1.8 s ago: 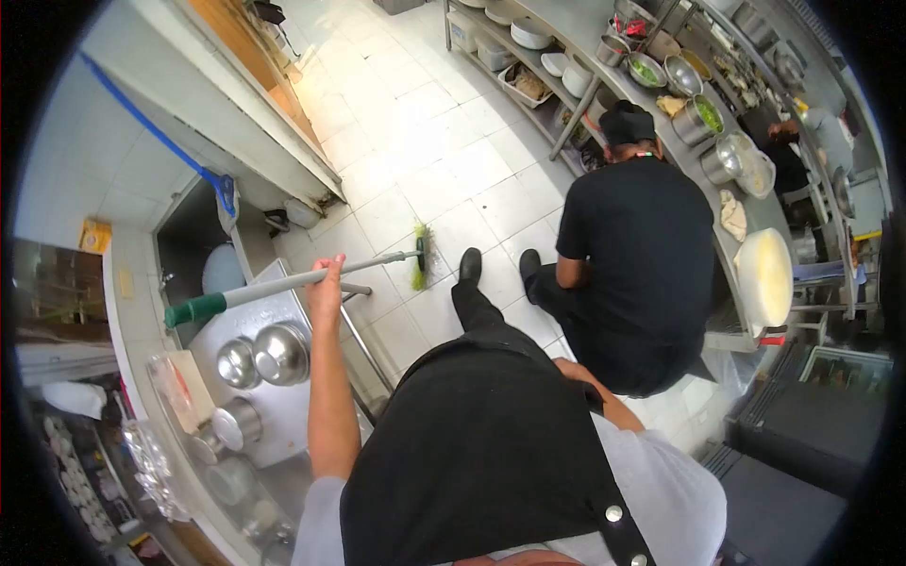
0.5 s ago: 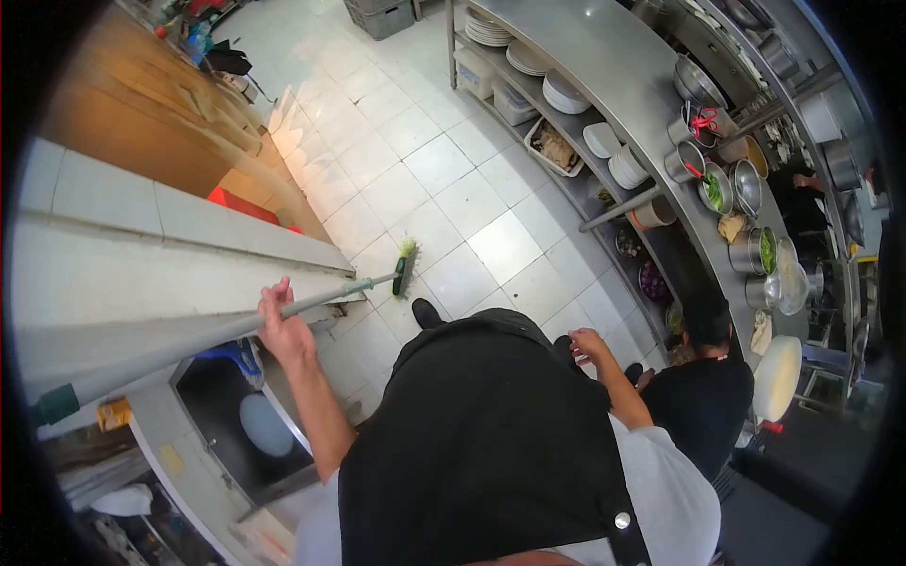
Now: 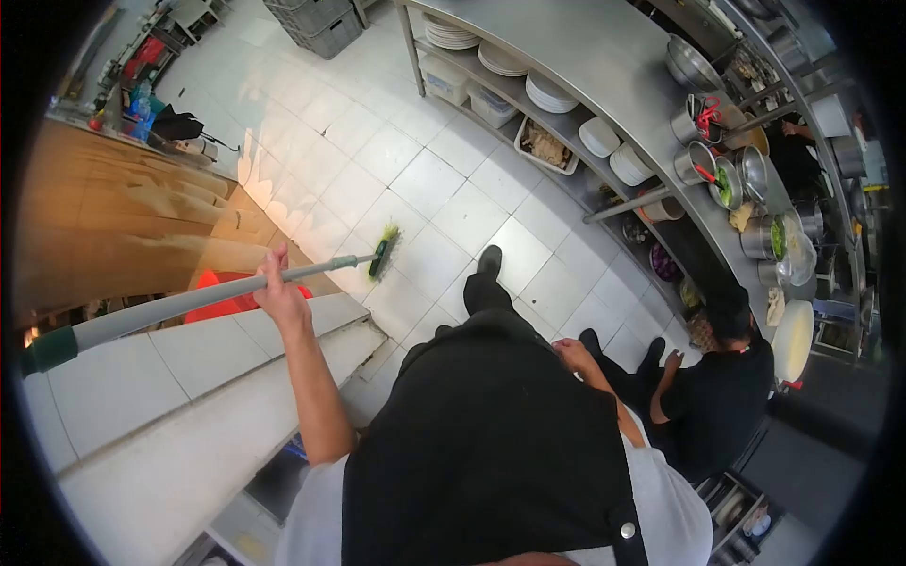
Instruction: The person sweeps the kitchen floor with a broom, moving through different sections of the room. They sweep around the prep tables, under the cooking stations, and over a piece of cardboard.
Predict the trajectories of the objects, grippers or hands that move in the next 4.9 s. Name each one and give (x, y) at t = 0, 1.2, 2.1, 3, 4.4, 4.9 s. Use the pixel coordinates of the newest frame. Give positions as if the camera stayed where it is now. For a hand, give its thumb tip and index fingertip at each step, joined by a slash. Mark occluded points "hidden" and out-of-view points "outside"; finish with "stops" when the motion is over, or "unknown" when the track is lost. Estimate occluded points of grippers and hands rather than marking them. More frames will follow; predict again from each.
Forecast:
green broom with gray handle: (300, 273) (241, 108) outside (279, 144) (272, 124) (282, 130)
left hand: (269, 254)/(282, 257) (225, 103)/(232, 107) (379, 26)/(372, 35) (350, 42)/(351, 46) (442, 14)/(464, 3) (440, 11)/(467, 0)
right hand: (555, 345)/(555, 346) (471, 156)/(477, 167) outside (293, 145)/(296, 149) (263, 137)/(265, 133) (274, 145)/(275, 140)

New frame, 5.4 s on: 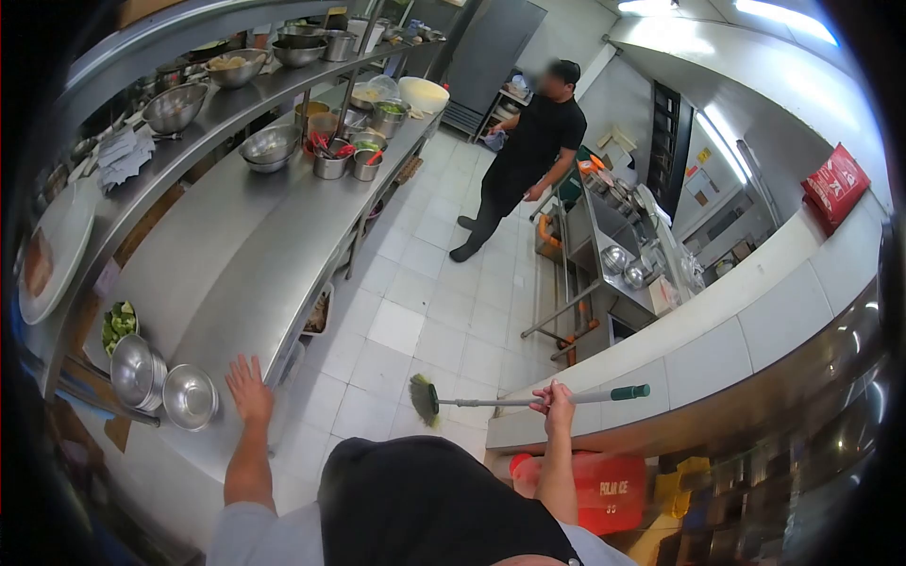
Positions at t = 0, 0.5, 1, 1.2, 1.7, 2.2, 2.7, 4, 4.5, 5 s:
green broom with gray handle: (529, 402) (528, 392) (525, 397) (527, 400) (525, 397) (554, 417) (568, 414) (564, 425) stops
left hand: (265, 389)/(252, 356) (263, 390)/(252, 357) (265, 389)/(252, 357) (264, 390)/(252, 358) (312, 434)/(289, 409) (398, 542)/(384, 532) (400, 555)/(390, 551) outside outside (408, 563)/(401, 562)
right hand: (557, 380)/(547, 391) (550, 370)/(542, 381) (544, 374)/(537, 385) (548, 379)/(540, 390) (543, 372)/(538, 384) (567, 396)/(559, 408) (584, 387)/(576, 396) (574, 402)/(565, 411) stops

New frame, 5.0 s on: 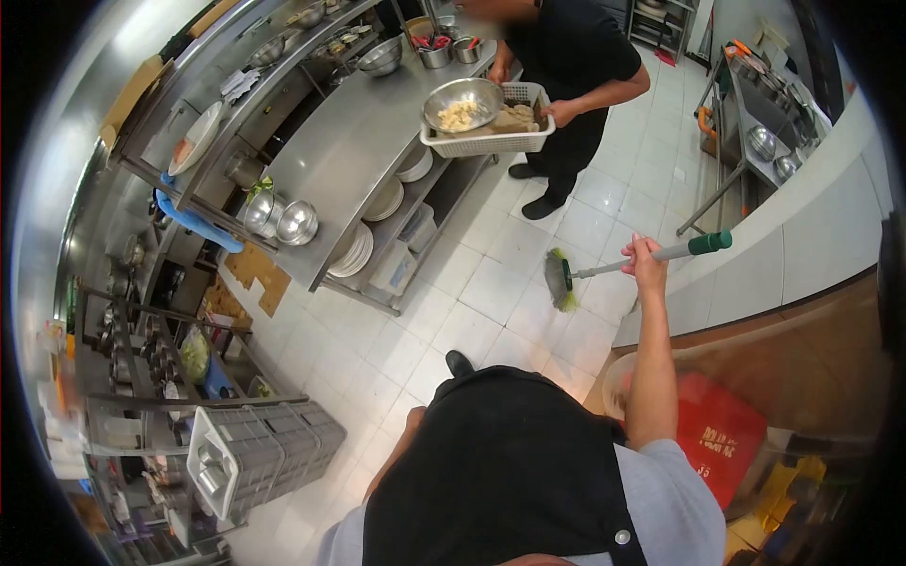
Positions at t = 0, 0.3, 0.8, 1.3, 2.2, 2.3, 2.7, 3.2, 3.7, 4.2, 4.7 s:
green broom with gray handle: (620, 265) (621, 267) (620, 266) (625, 266) (632, 259) (629, 262) (622, 260) (583, 276) (375, 459) (329, 520) (326, 500)
left hand: (438, 412)/(435, 411) (430, 416)/(424, 418) (436, 412)/(429, 415) (441, 409)/(436, 408) (433, 406)/(429, 409) (431, 406)/(427, 410) (415, 387)/(415, 389) (440, 434)/(437, 431) (452, 475)/(453, 472) (405, 515)/(398, 510) (369, 470)/(368, 468)
right hand: (637, 232)/(628, 248) (637, 234)/(628, 250) (634, 232)/(626, 246) (640, 231)/(632, 245) (645, 226)/(636, 240) (643, 227)/(635, 241) (640, 226)/(634, 236) (613, 220)/(605, 236) (369, 451)/(393, 445) (331, 519)/(338, 517) (264, 542)/(281, 536)

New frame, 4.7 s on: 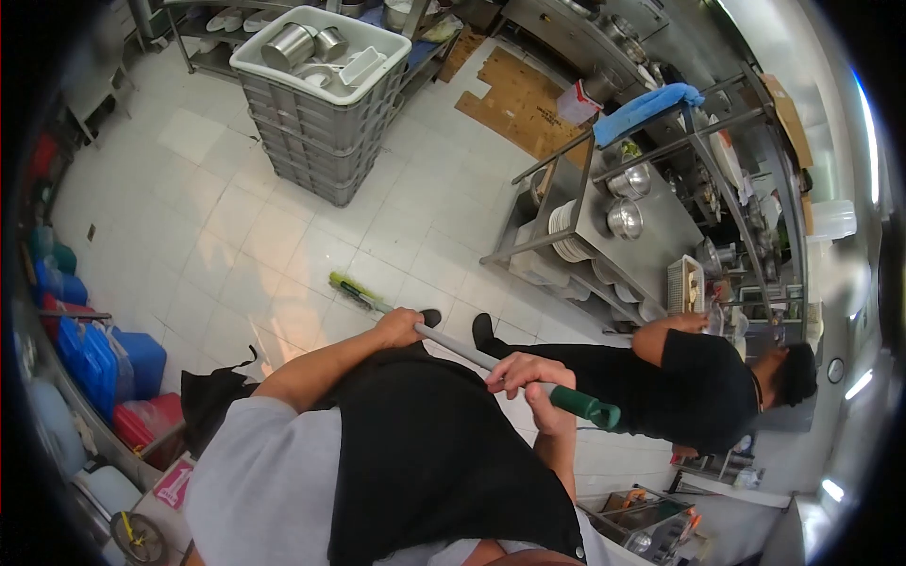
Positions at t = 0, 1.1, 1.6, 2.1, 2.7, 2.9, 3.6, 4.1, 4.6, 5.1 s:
green broom with gray handle: (442, 340) (540, 87) (582, 35) (597, 25) (596, 21) (582, 25) (586, 22) (574, 12) (568, 4) outside
left hand: (426, 336)/(421, 330) (511, 120)/(501, 121) (569, 69)/(562, 67) (581, 54)/(575, 53) (596, 39)/(595, 37) (580, 39)/(577, 38) (583, 36)/(580, 36) (571, 29)/(567, 28) (562, 21)/(558, 21) (562, 16)/(558, 18)
right hand: (526, 389)/(507, 386) (624, 72)/(612, 60) (622, 14)/(617, 13) outside/(625, 3) (598, 10)/(601, 12) (584, 15)/(585, 17) (597, 11)/(598, 17) (592, 0)/(595, 7) outside outside

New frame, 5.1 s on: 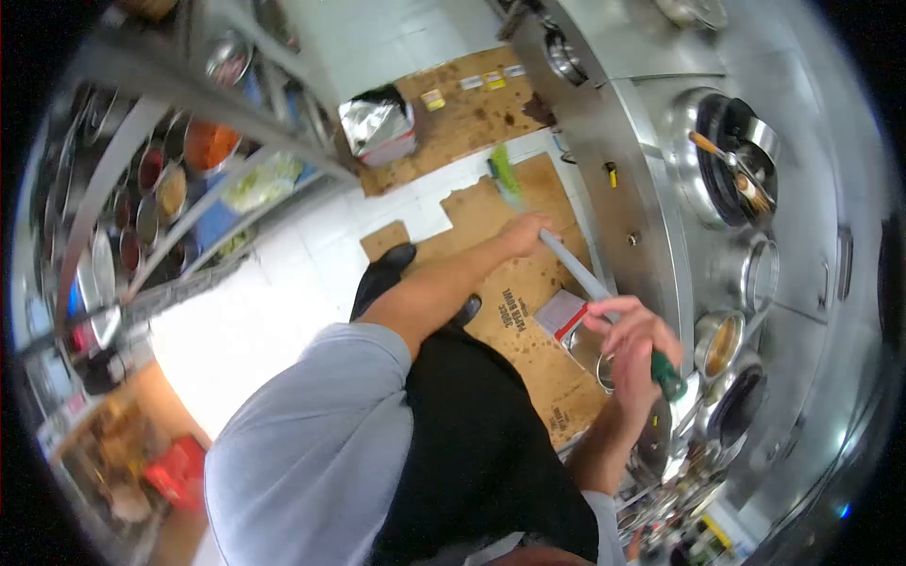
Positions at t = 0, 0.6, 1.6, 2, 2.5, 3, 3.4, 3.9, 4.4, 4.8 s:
green broom with gray handle: (552, 243) (431, 351) (246, 331) (208, 351) (243, 405) (266, 455) (335, 511) (486, 551) outside outside
left hand: (556, 242)/(545, 239) (457, 313)/(453, 313) (311, 267)/(304, 257) (240, 315)/(240, 318) (277, 349)/(289, 353) (288, 381)/(292, 387) (336, 431)/(340, 433) (449, 497)/(462, 488) (482, 543)/(488, 539) (513, 553)/(517, 553)
right hand: (647, 349)/(618, 352) (578, 519)/(589, 504) (183, 483)/(201, 460) (173, 394)/(187, 380) (177, 483)/(171, 452) (178, 541)/(178, 509) outside outside outside outside

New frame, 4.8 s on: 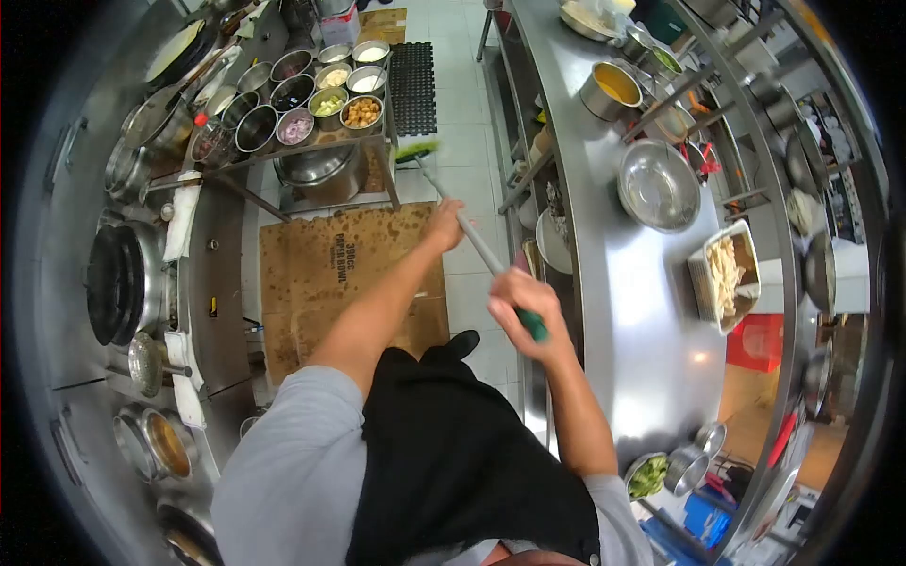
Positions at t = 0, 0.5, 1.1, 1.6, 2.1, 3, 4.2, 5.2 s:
green broom with gray handle: (467, 229) (513, 135) (512, 187) (499, 253) (530, 396) (489, 360) (446, 305) (483, 310)
left hand: (469, 220)/(461, 208) (532, 172)/(519, 171) (505, 237)/(509, 235) (475, 269)/(487, 270) (498, 376)/(502, 371) (457, 342)/(458, 332) (430, 284)/(438, 273) (460, 328)/(462, 323)
right hand: (491, 302)/(510, 310) (627, 96)/(634, 136) (566, 165)/(564, 190) (532, 286)/(538, 314) outside/(554, 553) (496, 525)/(480, 515) (427, 413)/(427, 414) (464, 344)/(453, 353)

